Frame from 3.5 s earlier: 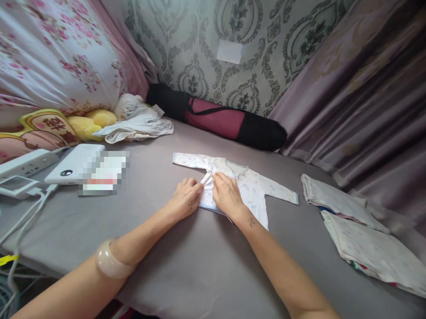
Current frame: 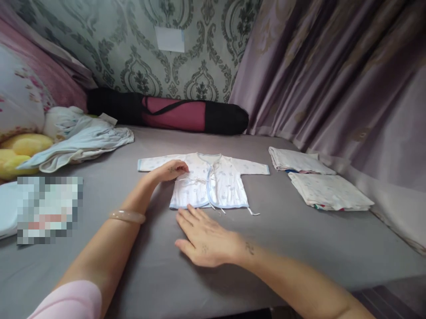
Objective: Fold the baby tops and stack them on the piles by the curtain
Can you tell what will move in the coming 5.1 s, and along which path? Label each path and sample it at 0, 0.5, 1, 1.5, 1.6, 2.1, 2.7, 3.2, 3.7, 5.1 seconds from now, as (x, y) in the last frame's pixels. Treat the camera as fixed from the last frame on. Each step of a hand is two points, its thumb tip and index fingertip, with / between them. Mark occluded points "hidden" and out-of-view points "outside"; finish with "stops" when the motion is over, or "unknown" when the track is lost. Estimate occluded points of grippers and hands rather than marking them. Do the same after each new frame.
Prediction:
left hand: (184, 170)/(187, 173) (204, 178)/(206, 183) (202, 191)/(205, 192) (208, 201)/(214, 200) (201, 197)/(204, 201) (208, 198)/(211, 196) (204, 191)/(204, 190) (199, 189)/(200, 190) (183, 178)/(183, 183) (197, 195)/(195, 179)
right hand: (177, 237)/(174, 222) (208, 194)/(207, 191) (215, 194)/(210, 190) (212, 188)/(208, 192) (210, 192)/(208, 199) (213, 186)/(213, 174) (204, 197)/(206, 183) (232, 227)/(224, 226) (243, 208)/(243, 215) (243, 200)/(247, 205)

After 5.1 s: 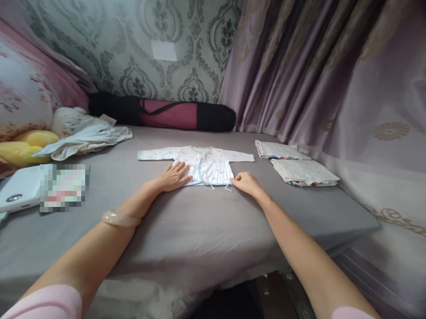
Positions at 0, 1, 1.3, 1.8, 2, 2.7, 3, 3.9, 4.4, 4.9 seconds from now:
left hand: (191, 178)/(190, 166) (192, 176)/(193, 169) (196, 176)/(201, 168) (200, 185)/(209, 183) (200, 182)/(207, 177) (191, 178)/(191, 169) (191, 165)/(192, 162) (228, 164)/(224, 154) (226, 162)/(226, 151) (205, 140)/(202, 150)
right hand: (232, 181)/(235, 186) (193, 163)/(198, 156) (199, 157)/(198, 154) (208, 154)/(211, 149) (207, 154)/(209, 149) (244, 149)/(241, 152) (252, 155)/(253, 157) (251, 144)/(251, 144) (226, 135)/(226, 135) (220, 140)/(219, 141)

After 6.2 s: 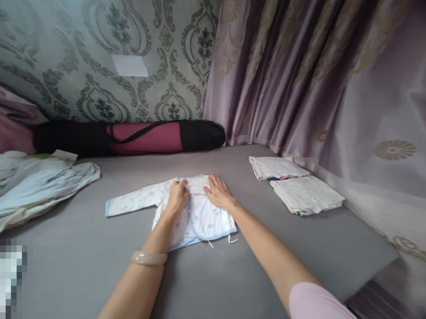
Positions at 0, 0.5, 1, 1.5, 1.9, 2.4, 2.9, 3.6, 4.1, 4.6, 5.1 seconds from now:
white baby top with blue trim: (192, 207) (188, 208) (188, 208) (192, 207) (191, 209) (187, 212) (189, 207) (191, 208) (190, 209) (184, 212) (189, 209)
left hand: (184, 190)/(189, 182) (171, 178)/(171, 175) unknown
right hand: (205, 188)/(209, 177) (187, 190)/(188, 181) (184, 192)/(185, 183) (201, 184)/(199, 179) (205, 187)/(209, 178) (206, 186)/(209, 178) (206, 186)/(209, 178) (160, 194)/(165, 182) (154, 195)/(162, 183) (193, 175)/(184, 179) (194, 183)/(189, 180)

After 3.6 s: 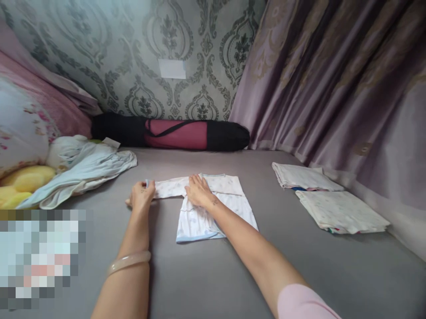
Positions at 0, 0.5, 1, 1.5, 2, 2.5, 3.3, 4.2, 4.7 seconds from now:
left hand: (153, 182)/(149, 186) (148, 174)/(150, 172) (184, 163)/(186, 165) (191, 179)/(193, 171) (195, 190)/(195, 178) (195, 186)/(198, 176) (199, 191)/(193, 180) (201, 189)/(196, 178) (202, 192)/(201, 184)
right hand: (187, 187)/(191, 177) (181, 187)/(187, 177) (218, 174)/(209, 176) (218, 181)/(214, 178) (225, 184)/(223, 173) (204, 188)/(202, 178) (215, 187)/(219, 179) (224, 183)/(230, 174) (221, 184)/(226, 177)

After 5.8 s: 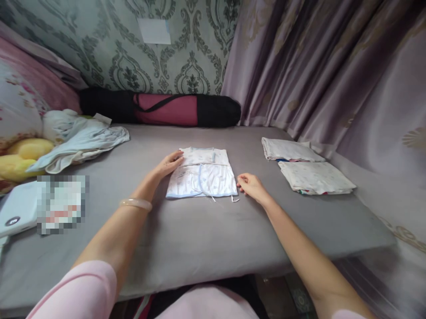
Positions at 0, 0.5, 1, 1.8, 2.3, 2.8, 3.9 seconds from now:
white baby top with blue trim: (202, 173) (203, 173) (204, 172) (207, 186) (206, 173) (205, 171) (204, 169)
left hand: (184, 158)/(184, 154) (176, 185)/(171, 176) (170, 193)/(179, 183) (170, 210)/(180, 205) (179, 171)/(182, 170) (179, 161)/(179, 167) (195, 172)/(198, 168)
right hand: (238, 179)/(236, 180) (234, 188)/(229, 185) (239, 188)/(229, 188) (247, 201)/(236, 203) (239, 172)/(231, 171) (230, 163)/(229, 166) (212, 167)/(206, 163)

